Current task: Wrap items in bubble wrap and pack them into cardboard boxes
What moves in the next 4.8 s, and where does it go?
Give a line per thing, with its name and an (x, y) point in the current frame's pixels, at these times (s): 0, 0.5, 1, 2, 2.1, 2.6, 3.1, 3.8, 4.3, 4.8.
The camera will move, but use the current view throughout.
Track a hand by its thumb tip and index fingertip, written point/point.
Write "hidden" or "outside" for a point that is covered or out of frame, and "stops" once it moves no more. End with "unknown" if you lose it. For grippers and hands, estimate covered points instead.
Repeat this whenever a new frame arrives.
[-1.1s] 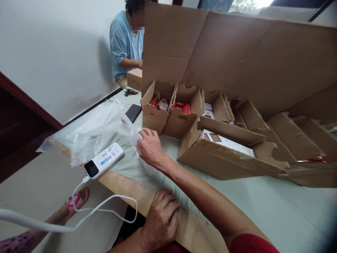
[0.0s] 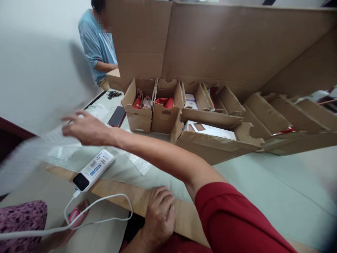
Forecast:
large bubble wrap sheet: (34, 155) (171, 183) (211, 204) (199, 188) (197, 189) (191, 188) (189, 187) (199, 192) stops
cardboard box with white carton: (213, 141) (213, 141) (213, 141) (213, 141) (213, 141) (213, 141) (213, 141) (213, 141) (213, 141) (202, 139)
left hand: (168, 205)/(178, 198) (158, 193)/(169, 182) (180, 185)/(173, 182) (183, 188)/(176, 197) (182, 188)/(174, 198) (176, 188)/(169, 200) (175, 191)/(169, 201) (153, 168)/(148, 166) (134, 158)/(135, 152) (178, 151)/(168, 134)
right hand: (69, 127)/(74, 134) (228, 188)/(219, 194) (252, 231)/(233, 211) (215, 190)/(210, 192) (213, 192)/(207, 188) (207, 195)/(204, 189) (205, 190)/(203, 191) (251, 172)/(242, 168) (245, 185)/(238, 176) (223, 158)/(222, 146)

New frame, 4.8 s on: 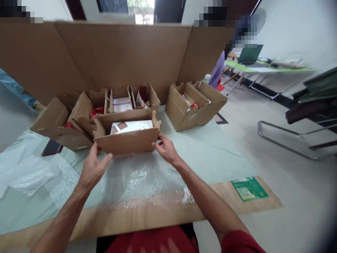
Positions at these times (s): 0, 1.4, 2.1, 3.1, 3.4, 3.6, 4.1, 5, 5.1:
large bubble wrap sheet: (145, 179) (142, 185) (149, 178) (142, 180) (144, 177) (142, 179) (138, 179) (121, 183) (123, 184)
left hand: (108, 154)/(100, 141) (125, 213)/(129, 192) (111, 180)/(111, 181) (108, 181)/(102, 169) (107, 184)/(103, 171) (106, 184)/(97, 170) (147, 198)/(153, 191) (120, 204)/(124, 201) (114, 205)/(118, 202)
right hand: (154, 144)/(153, 134) (195, 196)/(182, 186) (184, 169)/(183, 173) (179, 174)/(184, 160) (178, 171)/(183, 157) (178, 172)/(182, 158) (165, 173)/(170, 156) (142, 178)/(141, 166) (143, 179)/(141, 168)

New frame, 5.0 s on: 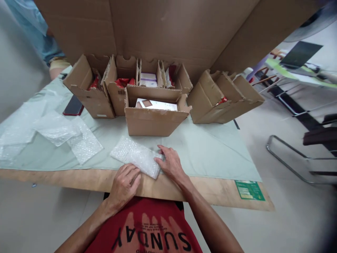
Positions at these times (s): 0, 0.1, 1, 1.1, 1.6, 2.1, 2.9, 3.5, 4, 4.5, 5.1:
large bubble wrap sheet: (137, 157) (138, 158) (152, 165) (152, 163) (152, 160) (153, 157) (190, 155) (229, 88) (232, 76) (180, 97) (239, 165)
left hand: (137, 173)/(141, 172) (133, 173)/(135, 171) (143, 180)/(142, 167) (143, 184)/(145, 174) (144, 171)/(143, 162) (140, 162)/(136, 154) (142, 125)/(144, 113) (163, 113)/(173, 109) unknown
right hand: (157, 157)/(157, 147) (157, 159)/(157, 149) (159, 184)/(153, 181) (156, 177)/(152, 174) (158, 171)/(154, 166) (160, 164)/(155, 156) (193, 153)/(192, 151) (220, 88)/(223, 89) (215, 79)/(219, 83) (174, 101)/(174, 100) (182, 98)/(182, 103)

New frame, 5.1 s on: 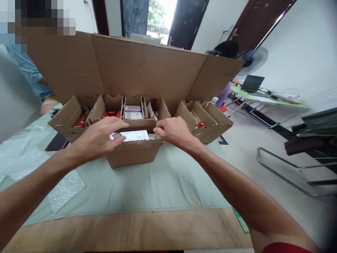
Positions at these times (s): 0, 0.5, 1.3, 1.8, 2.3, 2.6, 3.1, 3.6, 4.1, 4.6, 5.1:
cardboard box with white carton: (134, 145) (134, 150) (167, 177) (189, 190) (165, 175) (160, 168) (134, 152) (156, 164) (198, 172) (194, 152) (181, 132)
left hand: (124, 137)/(128, 129) (117, 162)/(113, 152) (151, 208)/(147, 184) (168, 214)/(162, 184) unknown
right hand: (158, 129)/(160, 133) (169, 144)/(156, 147) (178, 211)/(177, 193) (194, 225)/(194, 223) (193, 194)/(180, 178) (193, 191)/(190, 174) (167, 173)/(168, 158) (180, 194)/(186, 177) (202, 203)/(212, 190) (199, 181)/(207, 170) (185, 150)/(190, 149)

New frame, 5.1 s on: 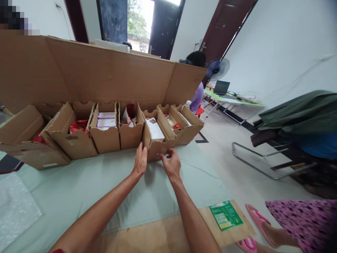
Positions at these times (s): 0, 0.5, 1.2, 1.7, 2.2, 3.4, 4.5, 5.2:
small bubble wrap sheet: (18, 211) (18, 211) (18, 211) (18, 211) (18, 211) (18, 211) (121, 224) (111, 228)
cardboard box with white carton: (156, 135) (145, 125) stops
cardboard box with red and white pouches: (131, 125) (131, 125) (121, 142) (158, 199) (120, 157) (125, 158) stops
left hand: (145, 148)/(143, 143) (143, 166)/(142, 158) (123, 172)/(116, 159) (124, 212)/(120, 192) (108, 183)/(99, 164) outside/(69, 230) (86, 223)/(86, 202) outside/(89, 228)
right hand: (162, 152)/(167, 151) (151, 152)/(152, 144) (142, 153)/(138, 152) (179, 222)/(178, 207) (143, 166)/(146, 159) (28, 211)/(33, 203) (149, 202)/(146, 194) (140, 223)/(134, 227)

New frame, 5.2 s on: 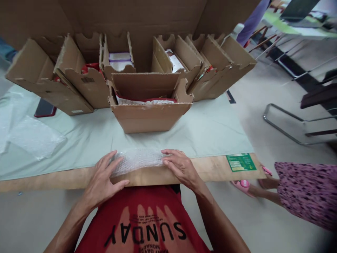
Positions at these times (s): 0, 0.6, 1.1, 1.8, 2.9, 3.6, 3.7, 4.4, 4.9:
small bubble wrap sheet: (140, 161) (145, 164) (147, 161) (138, 163) (145, 154) (146, 151) (145, 152) (149, 167) (146, 169)
left hand: (125, 175)/(124, 158) (129, 166)/(131, 159) (124, 146)/(119, 133) (132, 162)/(133, 149) (122, 163)/(123, 155) (125, 147)/(121, 137) (124, 148)/(122, 137) (135, 160)/(145, 154) (139, 185)/(144, 182)
right hand: (165, 159)/(160, 162) (163, 154)/(162, 159) (166, 147)/(161, 143) (149, 147)/(151, 137) (167, 153)/(166, 156) (165, 144)/(167, 140) (165, 144)/(165, 145) (165, 180)/(160, 169) (168, 195)/(165, 174)

